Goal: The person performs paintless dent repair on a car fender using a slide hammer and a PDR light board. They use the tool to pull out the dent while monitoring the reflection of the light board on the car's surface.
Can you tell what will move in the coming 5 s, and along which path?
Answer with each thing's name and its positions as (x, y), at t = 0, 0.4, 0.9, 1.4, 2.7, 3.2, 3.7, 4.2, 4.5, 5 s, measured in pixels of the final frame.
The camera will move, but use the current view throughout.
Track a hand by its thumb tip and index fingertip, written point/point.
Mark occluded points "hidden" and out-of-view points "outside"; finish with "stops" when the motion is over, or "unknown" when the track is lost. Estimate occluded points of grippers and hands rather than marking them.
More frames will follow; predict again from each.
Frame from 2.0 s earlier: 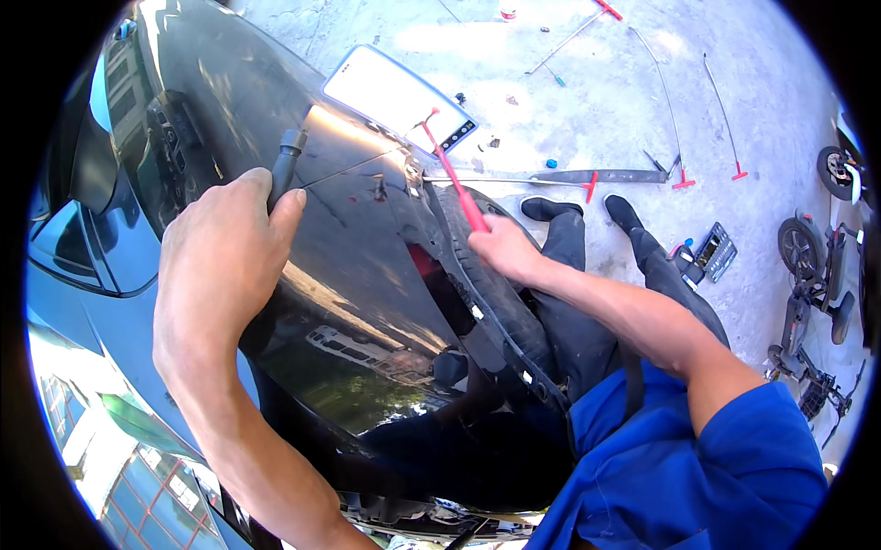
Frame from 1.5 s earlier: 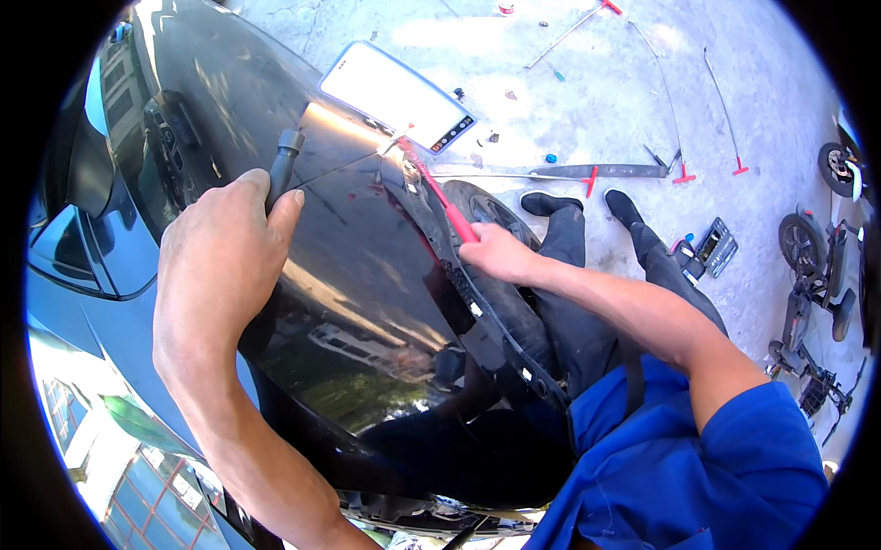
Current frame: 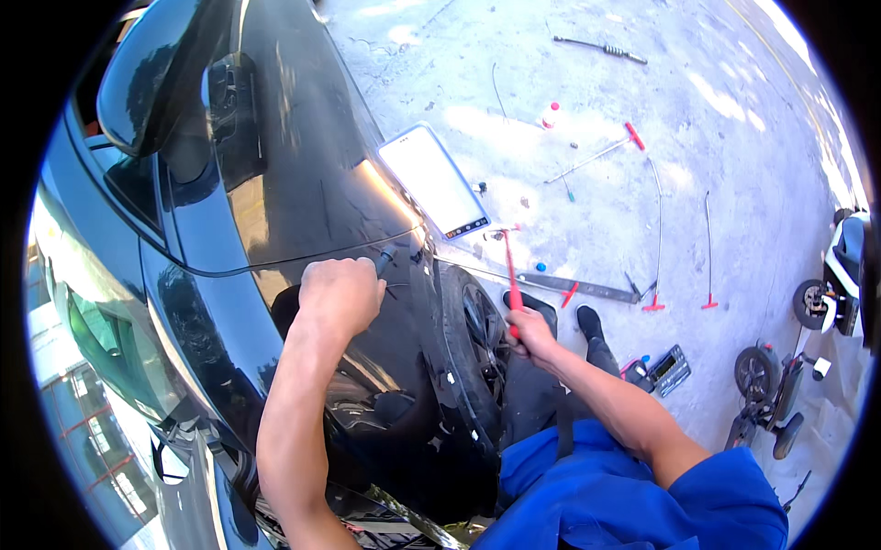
red-handled dent hammer: (513, 285) (681, 367) (625, 356) (648, 387) (692, 434) (684, 418) (661, 430) (641, 377) (580, 376) (562, 294)
black tap-down punch: (380, 267) (380, 268) (394, 440) (387, 457) (615, 514) (617, 509) (578, 490) (517, 455) (462, 242) (455, 219)
left hand: (380, 283)/(358, 286) (385, 280)/(361, 286) (411, 440)/(394, 450) (404, 455)/(389, 462) (621, 524)/(612, 515) (625, 517)/(612, 510) (634, 495)/(618, 490) (529, 458)/(515, 450) (469, 262)/(444, 259) (452, 235)/(441, 229)
right hand: (511, 318)/(513, 324) (667, 384)/(667, 391) (632, 388)/(635, 383) (643, 408)/(646, 408) (693, 449)/(688, 453) (701, 441)/(701, 431) (676, 446)/(681, 434) (635, 419)/(633, 416) (583, 408)/(582, 407) (544, 333)/(543, 334)

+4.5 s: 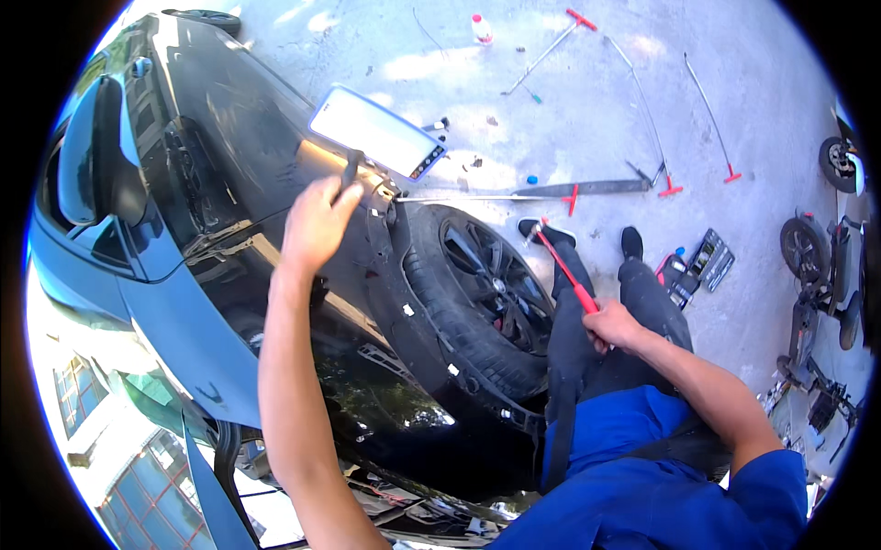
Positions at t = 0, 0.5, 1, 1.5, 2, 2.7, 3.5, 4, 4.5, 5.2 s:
red-handled dent hammer: (573, 282) (512, 193) (529, 181) (501, 191) (460, 211) (547, 162) (531, 162) (544, 173) (506, 195) (522, 170)
black tap-down punch: (347, 176) (380, 163) (384, 178) stops
left hand: (358, 192)/(341, 200) (381, 179)/(373, 178) (384, 192)/(376, 190) (385, 190)/(374, 190) (384, 190)/(375, 187) (386, 190)/(377, 189) (384, 194)/(375, 192) (385, 192)/(373, 191) (387, 191)/(375, 191) (380, 193)/(374, 193)
right hand: (586, 319)/(587, 320) (506, 243)/(508, 245) (498, 212)/(500, 212) (491, 224)/(493, 229) (478, 243)/(479, 244) (519, 178)/(513, 191) (510, 186)/(510, 194) (514, 192)/(512, 201) (491, 226)/(493, 231) (502, 198)/(504, 206)

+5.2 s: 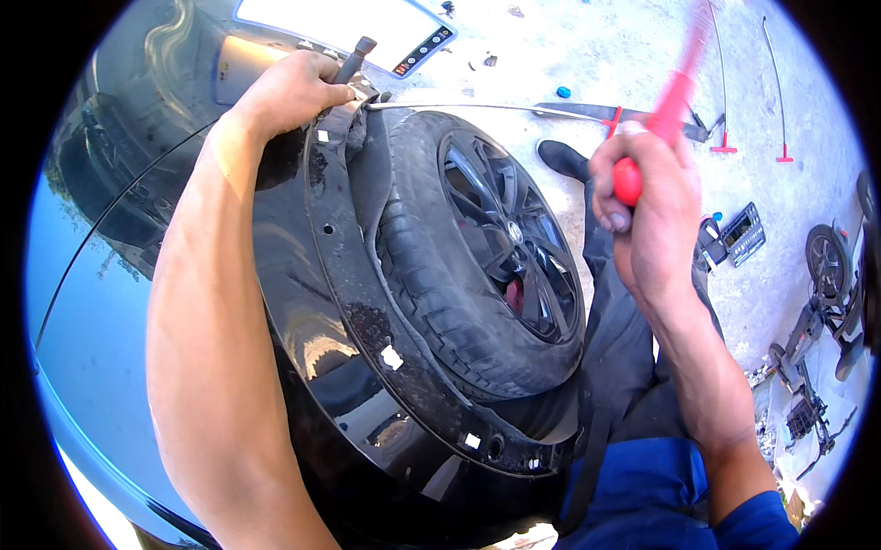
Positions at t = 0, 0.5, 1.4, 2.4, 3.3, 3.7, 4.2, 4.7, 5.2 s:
red-handled dent hammer: (674, 96) (697, 129) (575, 147) (637, 91) (668, 139) (556, 173) (602, 157) (669, 135) (565, 167)
black tap-down punch: (351, 65) (355, 57) (357, 60) hidden hidden hidden hidden (364, 62) (375, 68)
left hand: (346, 91)/(336, 90) (353, 84)/(341, 80) (352, 84)/(338, 83) (360, 91)/(369, 81) (380, 78)/(372, 79) (372, 85)/(372, 81) (368, 98)/(358, 96) (372, 91)/(355, 91) (378, 84)/(356, 86)
right hand: (621, 136)/(613, 151) (623, 147)/(613, 152) (579, 188)/(573, 192) (622, 128)/(618, 159) (626, 148)/(610, 177) (565, 181)/(562, 200) (594, 214)/(586, 211) (623, 179)/(614, 186) (568, 199)/(565, 200)

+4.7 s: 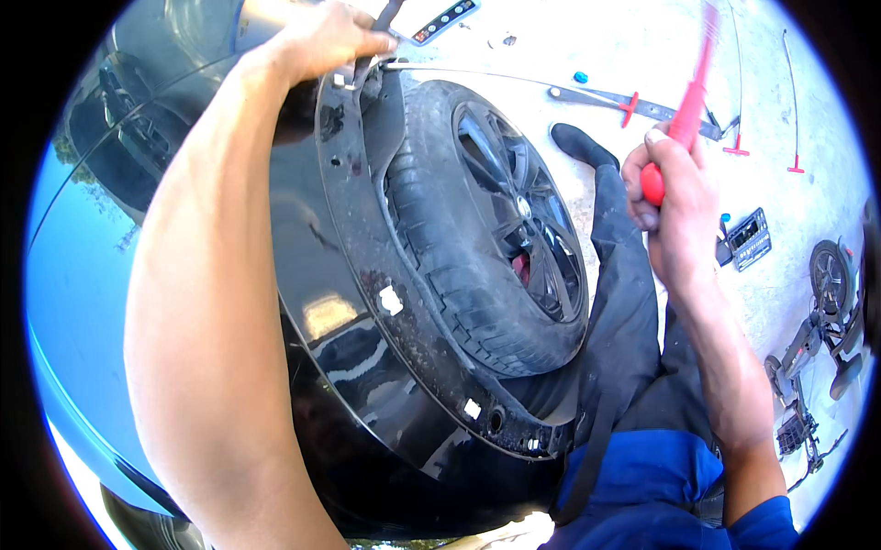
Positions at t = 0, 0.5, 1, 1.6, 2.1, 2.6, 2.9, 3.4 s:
red-handled dent hammer: (691, 99) (586, 125) (604, 68) (537, 84) (634, 57) (601, 68) (627, 85) (718, 85)
black tap-down punch: (387, 16) (397, 25) (389, 13) (401, 27) (385, 11) (494, 52) (632, 167) hidden
left hand: (393, 44)/(375, 45) (399, 40)/(375, 42) (397, 33)/(379, 33) (394, 43)/(376, 39) (379, 34)/(363, 31) (501, 82)/(468, 85) (627, 174)/(605, 158) (650, 286)/(641, 267)
right hand: (645, 138)/(635, 146) (588, 156)/(584, 159) (588, 120)/(587, 126) (560, 144)/(561, 151) (571, 108)/(564, 121) (585, 107)/(588, 136) (628, 126)/(631, 141) (716, 107)/(726, 112)

